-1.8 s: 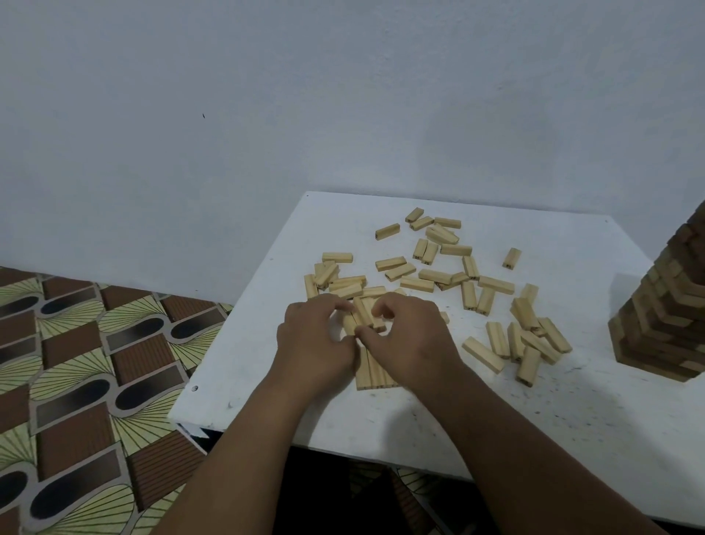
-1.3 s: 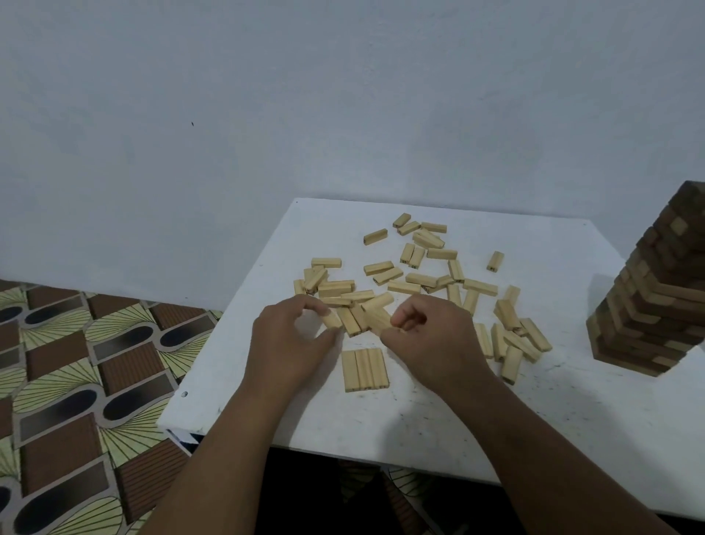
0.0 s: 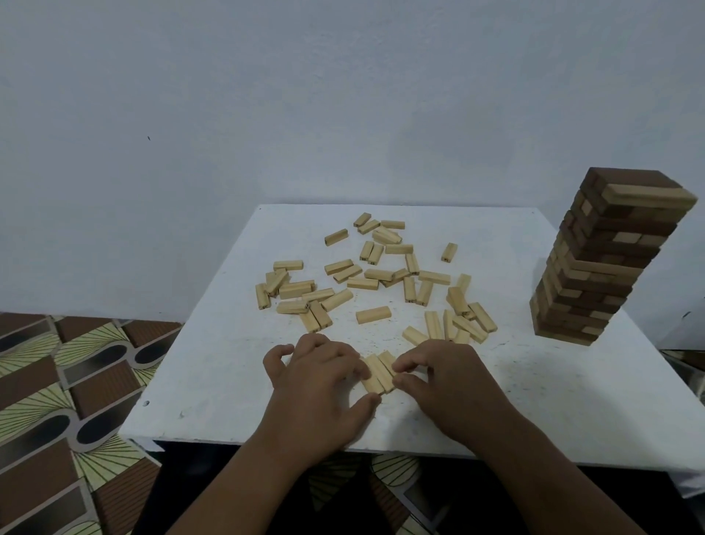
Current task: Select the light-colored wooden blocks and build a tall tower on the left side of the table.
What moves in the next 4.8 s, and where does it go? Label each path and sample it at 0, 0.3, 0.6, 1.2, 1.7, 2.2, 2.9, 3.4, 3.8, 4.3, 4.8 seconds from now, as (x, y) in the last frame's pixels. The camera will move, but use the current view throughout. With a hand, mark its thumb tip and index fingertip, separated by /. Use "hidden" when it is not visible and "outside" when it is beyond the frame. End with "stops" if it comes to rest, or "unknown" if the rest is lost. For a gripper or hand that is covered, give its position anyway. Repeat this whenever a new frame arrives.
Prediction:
light wooden block: (370, 379) (373, 382) (374, 384) (373, 386) (376, 387) (383, 393) (321, 362) (319, 367) stops
light wooden block: (380, 373) (380, 373) (381, 374) (380, 374) (381, 375) (384, 380) (320, 350) (318, 356) stops
light wooden block: (390, 365) (389, 363) (388, 362) (386, 363) (382, 363) (385, 366) (320, 339) (318, 345) stops
left hand: (384, 397)/(369, 379) (370, 393)/(369, 376) (360, 387)/(364, 381) (367, 387)/(367, 378) (378, 392)/(368, 382) (368, 406)/(372, 385) (310, 374)/(282, 329) (308, 378)/(280, 329) (310, 377)/(284, 329) (304, 383)/(286, 329) (271, 321)/(281, 302)
right hand: (391, 374)/(388, 365) (396, 384)/(387, 363) (394, 379)/(386, 363) (392, 378)/(386, 369) (373, 408)/(388, 379) (401, 410)/(396, 386) (343, 372)/(340, 343) (336, 377)/(336, 344) (335, 379)/(337, 342) (336, 381)/(338, 340) (318, 322)/(320, 308)

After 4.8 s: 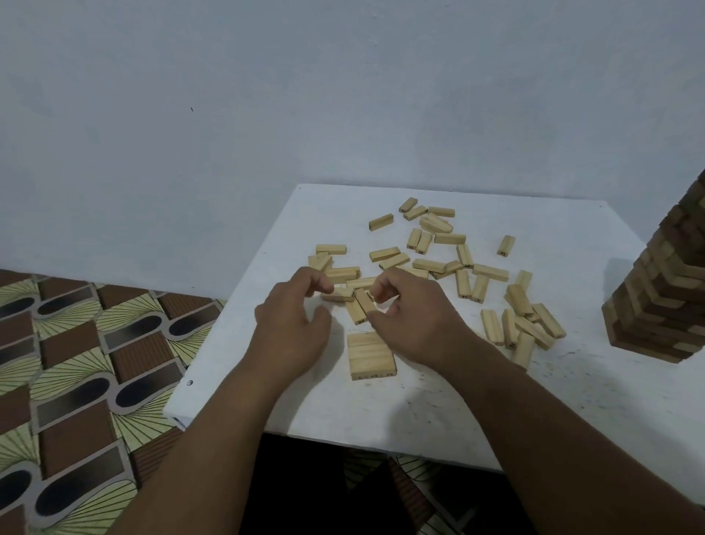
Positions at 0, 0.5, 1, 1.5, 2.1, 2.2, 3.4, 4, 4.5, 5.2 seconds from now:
light wooden block: (338, 295) (332, 296) (413, 360) (435, 391) (433, 392) (433, 392) (351, 344) (355, 348) stops
light wooden block: (356, 311) (356, 304) (447, 373) (457, 396) (448, 393) (448, 393) (365, 343) (369, 347) stops
light wooden block: (366, 302) (367, 298) (460, 368) (466, 388) (463, 391) (463, 392) (380, 343) (384, 346) stops
left hand: (319, 308)/(331, 289) (327, 300)/(335, 286) (429, 371)/(425, 360) (444, 393)/(453, 386) (441, 422)/(434, 396) (444, 423)/(434, 395) (363, 368)/(336, 310) (369, 368)/(348, 298) (370, 368)/(348, 296) (311, 293)/(309, 270)
right hand: (368, 312)/(371, 298) (359, 313)/(375, 295) (454, 390)/(482, 385) (455, 420)/(473, 405) (450, 423)/(453, 381) (450, 423)/(452, 377) (374, 368)/(372, 332) (374, 371)/(371, 327) (377, 374)/(372, 325) (356, 304)/(350, 280)

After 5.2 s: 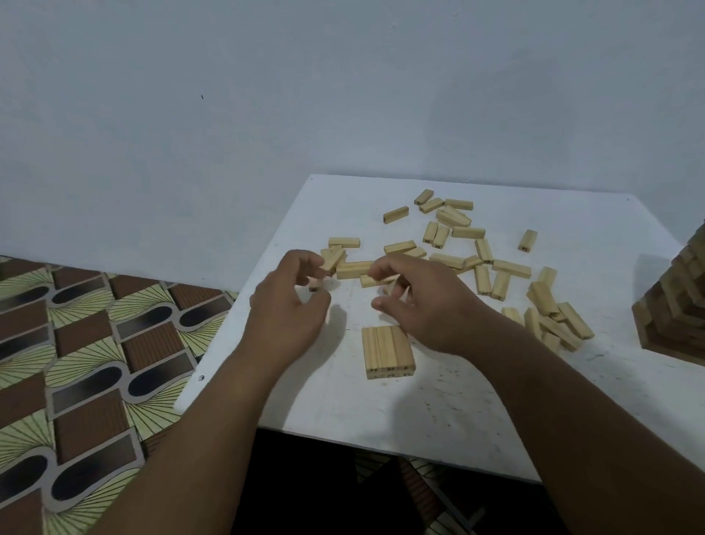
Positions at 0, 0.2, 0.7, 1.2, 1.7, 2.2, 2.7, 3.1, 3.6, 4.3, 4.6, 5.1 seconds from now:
light wooden block: (315, 273) (314, 273) (312, 284) (480, 353) (485, 384) (485, 389) (486, 390) (488, 391) (486, 391) (495, 407) (497, 411) (498, 412)
light wooden block: (352, 272) (352, 272) (362, 260) (498, 373) (496, 390) (500, 392) (500, 392) (502, 394) (502, 390) (505, 396) stops
light wooden block: (356, 266) (356, 266) (369, 253) (516, 370) (516, 382) (517, 394) (519, 394) (521, 395) (518, 389) stops
left hand: (325, 288)/(324, 264) (331, 278)/(309, 252) (319, 282)/(309, 264) (487, 360)/(489, 356) (510, 399)/(495, 396) (483, 408)/(498, 402) (468, 408)/(488, 413) (468, 410)/(490, 416) (475, 405)/(501, 396) (479, 402)/(498, 387) (477, 412)/(496, 401) (479, 409)/(491, 404)
right hand: (372, 300)/(366, 275) (357, 274)/(351, 249) (364, 263)/(356, 247) (490, 380)/(499, 374) (527, 386)/(511, 382) (503, 422)/(501, 383) (506, 419)/(494, 371) (504, 417)/(503, 369) (506, 416)/(509, 363) (502, 433)/(514, 377) (503, 439)/(511, 354) (498, 437)/(506, 352)

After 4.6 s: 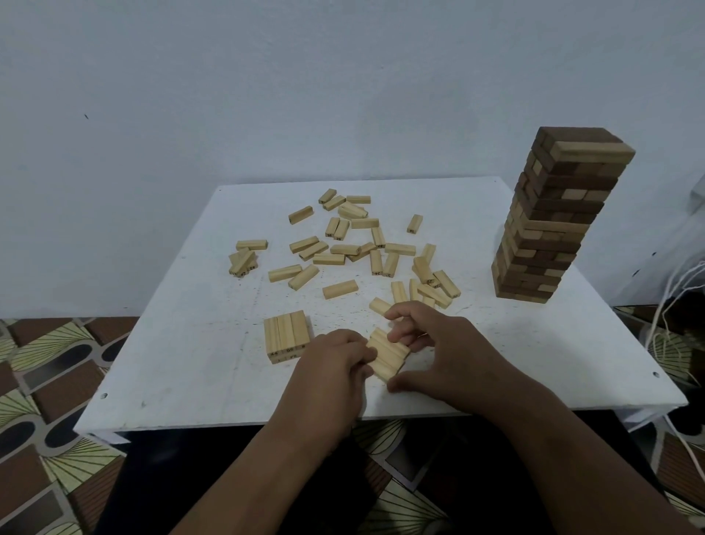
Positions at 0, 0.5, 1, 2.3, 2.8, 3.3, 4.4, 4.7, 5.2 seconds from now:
light wooden block: (379, 367) (379, 368) (380, 369) (381, 356) (282, 317) (286, 338) stops
light wooden block: (386, 355) (386, 356) (387, 357) (381, 341) (281, 305) (284, 327) stops
light wooden block: (392, 343) (393, 345) (393, 346) (382, 327) (280, 294) (281, 316) stops
left hand: (365, 372)/(380, 360) (366, 369)/(377, 363) (360, 372)/(376, 364) (361, 362)/(372, 337) (260, 332)/(236, 294) (265, 350)/(248, 308) (263, 363)/(245, 303) (228, 344)/(222, 288) (256, 265)/(228, 236)
right hand: (384, 389)/(383, 318) (379, 388)/(378, 316) (380, 393)/(379, 316) (397, 368)/(397, 322) (302, 325)/(319, 280) (305, 345)/(317, 301) (306, 349)/(316, 301) (300, 319)/(306, 286) (269, 261)/(258, 235)

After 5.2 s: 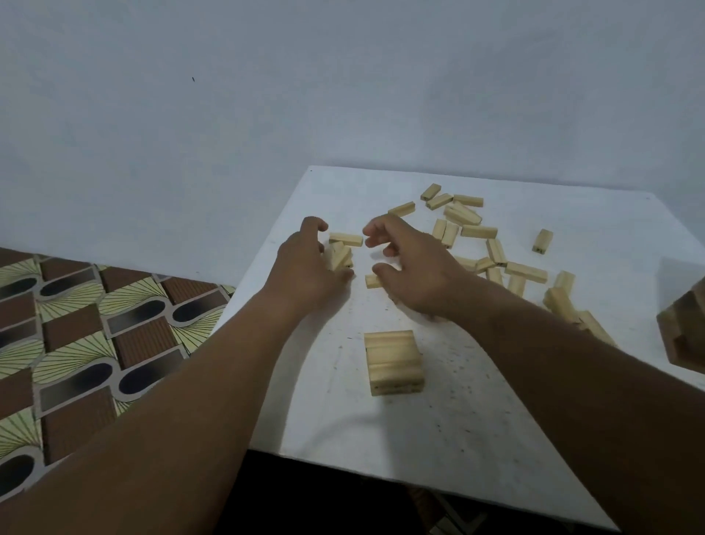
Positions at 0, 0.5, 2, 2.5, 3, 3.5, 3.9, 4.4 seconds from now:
light wooden block: (340, 257) (278, 250) (518, 440) (512, 436) (447, 370) (370, 356) (378, 353) (376, 355)
light wooden block: hidden (330, 262) (526, 432) (524, 432) (462, 363) (387, 352) (395, 350) (393, 352)
light wooden block: hidden (340, 238) (544, 433) (542, 432) (482, 363) (405, 351) stops
left hand: (355, 266)/(327, 227) (276, 251)/(285, 257) (526, 429)/(525, 433) (531, 470)/(529, 440) (460, 406)/(456, 335) (384, 388)/(356, 322) (388, 384)/(362, 296) (389, 385)/(363, 297)
right hand: (374, 265)/(366, 234) (321, 241)/(333, 238) (544, 485)/(534, 419) (531, 474)/(541, 420) (468, 402)/(473, 345) (405, 375)/(392, 340) (406, 376)/(399, 331) (401, 381)/(396, 330)

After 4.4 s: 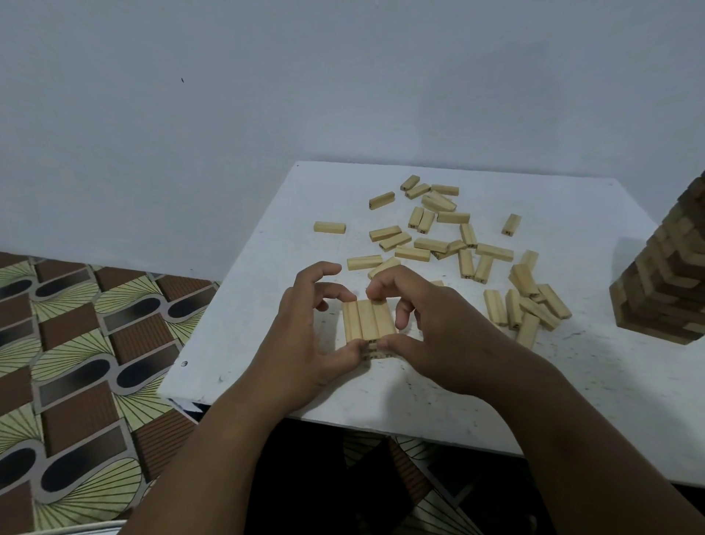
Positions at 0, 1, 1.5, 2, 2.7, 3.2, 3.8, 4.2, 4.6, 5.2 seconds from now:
light wooden block: (329, 227) (329, 227) (337, 227) (356, 197) (477, 369) (465, 381) (472, 389) (469, 388) (470, 390) (473, 392)
light wooden block: (365, 261) (365, 261) (359, 259) (400, 256) (502, 372) (493, 383) stops
light wooden block: (384, 266) (384, 266) (368, 266) (414, 254) (515, 371) (511, 373) (501, 380) (495, 373) stops
left hand: (365, 349)/(339, 270) (342, 282)/(314, 235) (320, 236)/(341, 217) (353, 192)/(353, 183) (493, 364)/(491, 364) (454, 370)/(471, 361) (479, 383)/(481, 367) (447, 391)/(474, 377) (450, 387)/(468, 370) (454, 391)/(470, 377)
right hand: (375, 344)/(368, 297) (377, 280)/(369, 252) (370, 264)/(350, 250) (395, 261)/(398, 252) (493, 375)/(510, 378) (491, 388)/(496, 368) (486, 413)/(488, 375) (489, 403)/(488, 376) (485, 404)/(488, 376) (472, 423)/(487, 381)

